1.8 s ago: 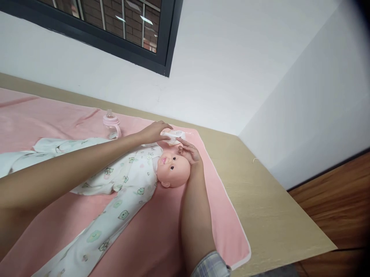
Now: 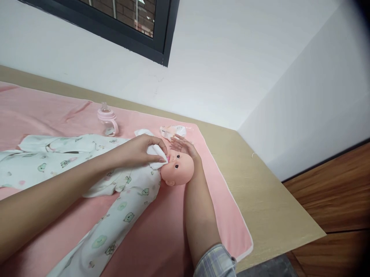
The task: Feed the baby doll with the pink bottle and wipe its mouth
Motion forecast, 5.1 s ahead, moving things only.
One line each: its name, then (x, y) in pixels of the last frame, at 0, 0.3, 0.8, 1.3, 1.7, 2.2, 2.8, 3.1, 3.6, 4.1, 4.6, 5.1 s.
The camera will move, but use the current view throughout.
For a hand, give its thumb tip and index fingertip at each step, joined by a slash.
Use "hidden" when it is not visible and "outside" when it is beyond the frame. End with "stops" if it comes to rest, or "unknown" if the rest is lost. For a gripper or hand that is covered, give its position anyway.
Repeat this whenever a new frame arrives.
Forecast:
white folded tissue: (157, 155) (157, 157) (157, 156) (157, 155) (158, 152) (163, 150) (165, 154) (166, 152) (162, 151) (160, 156) (159, 150) (162, 148)
left hand: (166, 160)/(165, 157) (166, 160)/(166, 160) (164, 159)/(164, 159) (164, 156)/(165, 156) (165, 153)/(165, 154) (167, 152)/(168, 150) (169, 157)/(171, 156) (170, 155)/(172, 153) (168, 154)/(169, 153) (164, 159)/(166, 158) (163, 154)/(164, 152) (165, 151)/(165, 148)

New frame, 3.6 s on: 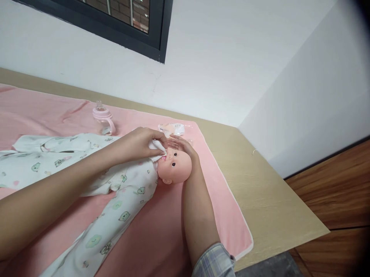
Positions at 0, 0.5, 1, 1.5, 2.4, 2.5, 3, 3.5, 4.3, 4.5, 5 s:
white folded tissue: (158, 148) (155, 153) (155, 148) (158, 146) (162, 153) (162, 152) (162, 145) (124, 120) (112, 115) (150, 120) (153, 129)
left hand: (163, 152)/(165, 151) (160, 157)/(162, 156) (159, 152)/(160, 150) (161, 149)/(161, 146) (164, 155)/(166, 153) (163, 154)/(167, 153) (165, 147)/(166, 144) (145, 119)/(148, 119) (125, 89)/(134, 107) (110, 79)/(122, 99) (97, 72)/(111, 95)
right hand: (174, 140)/(171, 136) (173, 140)/(171, 136) (174, 139)/(171, 136) (174, 140)/(171, 136) (174, 139)/(170, 136) (173, 140)/(170, 136) (173, 140)/(170, 136) (181, 128)/(174, 124) (164, 126)/(158, 118) (179, 125)/(176, 121) (176, 137)/(176, 130)

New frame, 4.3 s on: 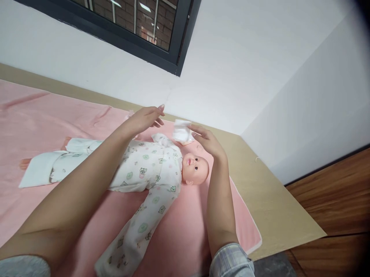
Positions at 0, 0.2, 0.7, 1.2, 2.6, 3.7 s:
white folded tissue: (182, 131) (189, 132) (191, 138) stops
pink baby bottle: (129, 116) (129, 116) (129, 116) (129, 116) (131, 127) (176, 126)
clear bottle cap: hidden hidden hidden hidden (202, 149) (198, 115)
left hand: (165, 105)/(165, 117) (156, 97)/(157, 111) (147, 92)/(148, 107) (136, 105)/(130, 102) (135, 129)/(132, 118) (176, 135)/(179, 112)
right hand: (192, 134)/(187, 128) (199, 134)/(196, 130) (193, 143)/(191, 136) (201, 146)/(195, 140) (199, 152)/(204, 143) (193, 123)/(205, 103)

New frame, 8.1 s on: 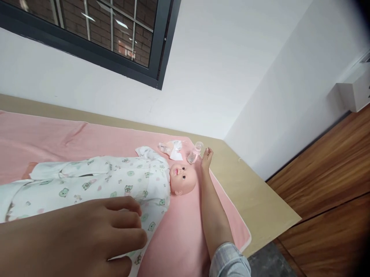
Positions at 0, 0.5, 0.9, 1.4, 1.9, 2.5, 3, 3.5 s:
pink baby bottle: (194, 154) (194, 154) (195, 148) (169, 141) (163, 141) (119, 140) (118, 143) (116, 142)
clear bottle cap: (199, 146) (200, 146) (202, 142) (181, 132) (189, 133) (194, 158) (192, 159) (191, 159)
right hand: (206, 150)/(207, 149) (193, 150)/(202, 144) (196, 143)/(205, 137) (169, 142)/(184, 124) (179, 136)/(193, 122) (191, 160)/(198, 154) (189, 162)/(197, 154) (191, 156)/(197, 153)

